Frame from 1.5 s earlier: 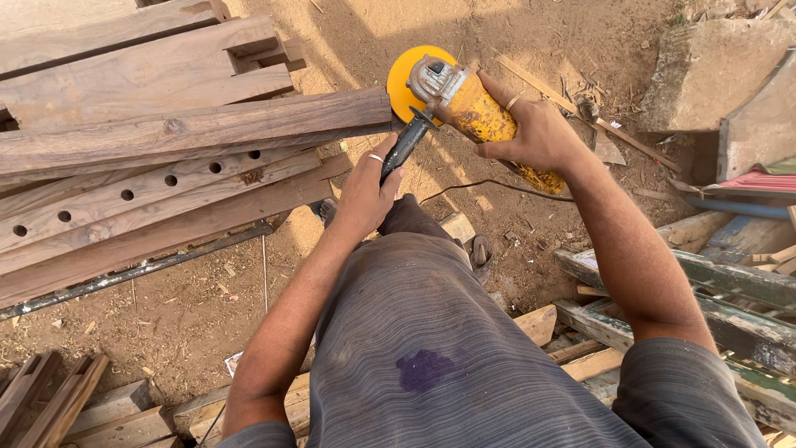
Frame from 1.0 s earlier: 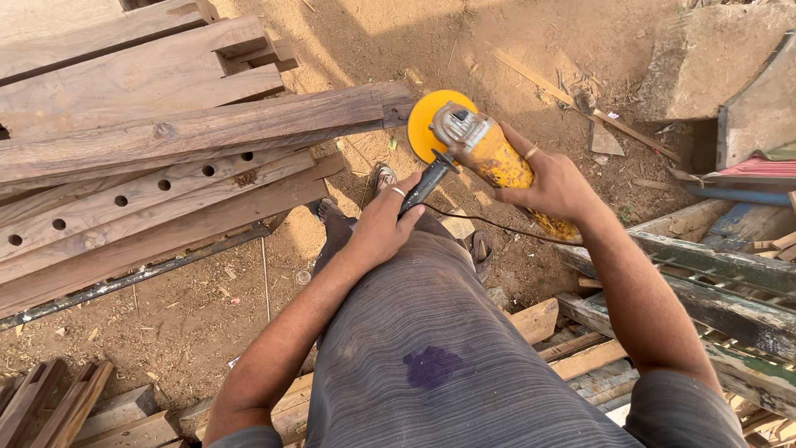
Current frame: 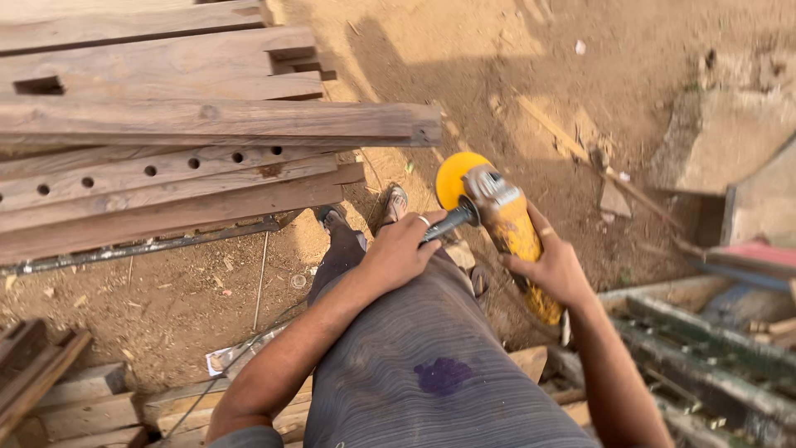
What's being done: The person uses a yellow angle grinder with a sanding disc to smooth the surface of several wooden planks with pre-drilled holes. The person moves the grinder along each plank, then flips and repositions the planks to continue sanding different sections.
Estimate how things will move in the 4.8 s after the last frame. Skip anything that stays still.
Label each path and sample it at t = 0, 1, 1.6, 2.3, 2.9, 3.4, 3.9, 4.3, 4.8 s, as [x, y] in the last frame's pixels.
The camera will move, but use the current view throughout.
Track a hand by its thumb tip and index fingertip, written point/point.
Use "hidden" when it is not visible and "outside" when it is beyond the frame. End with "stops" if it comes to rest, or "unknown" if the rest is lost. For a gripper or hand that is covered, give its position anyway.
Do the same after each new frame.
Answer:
yellow angle grinder: [507, 224] [172, 205] outside outside outside [25, 162] [77, 187] [78, 192] [67, 192]
left hand: [434, 247]/[437, 216] [202, 341]/[161, 308] outside outside outside outside [9, 148]/[27, 127] [15, 151]/[31, 131] outside/[16, 130]
right hand: [506, 261]/[534, 202] [207, 212]/[202, 202] outside outside outside outside/[73, 146] [44, 208]/[135, 188] [42, 207]/[135, 188] [35, 206]/[133, 194]

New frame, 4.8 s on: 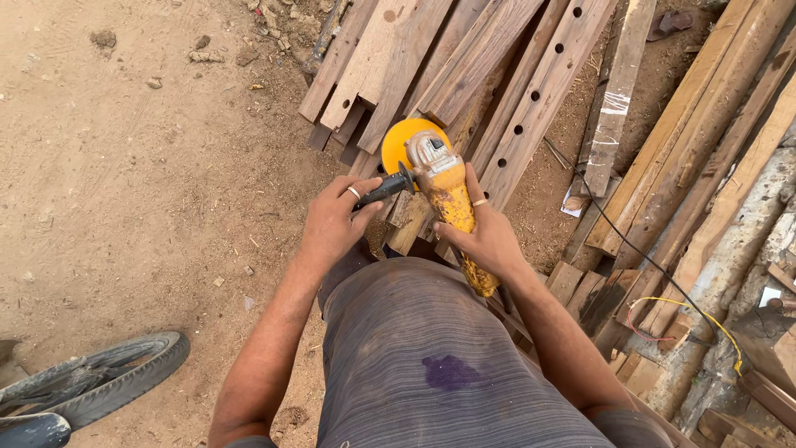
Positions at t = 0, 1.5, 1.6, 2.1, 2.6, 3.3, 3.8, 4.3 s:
yellow angle grinder: [448, 199] [406, 167] [409, 167] [441, 186] [458, 206] [489, 222] [548, 276] [543, 275]
long wooden plank with drilled holes: [488, 44] [488, 44] [488, 44] [488, 44] [488, 44] [488, 44] [479, 36] [471, 3]
left hand: [380, 206]/[375, 181] [340, 177]/[335, 152] [341, 178]/[337, 154] [373, 188]/[371, 166] [393, 213]/[391, 191] [425, 224]/[425, 202] [389, 152]/[391, 113] [378, 150]/[369, 111]
right hand: [439, 227]/[476, 163] [401, 195]/[431, 130] [403, 198]/[429, 131] [433, 214]/[469, 154] [447, 235]/[479, 173] [478, 254]/[517, 196] [527, 287]/[567, 266] [523, 285]/[556, 268]

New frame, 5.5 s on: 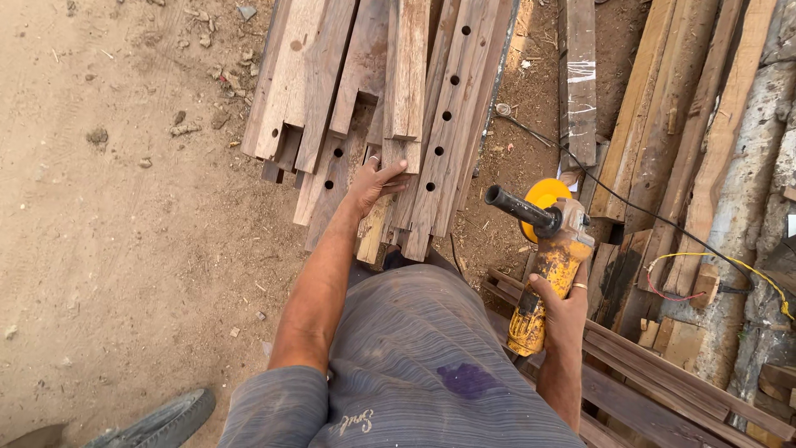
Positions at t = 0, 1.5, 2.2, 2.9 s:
yellow angle grinder: [555, 265] [508, 253] [498, 241] [509, 284]
long wooden plank with drilled holes: [409, 50] [472, 105] stops
left hand: [401, 163]/[387, 161] [445, 247]/[438, 225] [432, 246]/[427, 223] [451, 287]/[448, 250]
right hand: [533, 278]/[569, 248] [494, 277]/[530, 224] [490, 273]/[523, 221] [495, 299]/[531, 269]

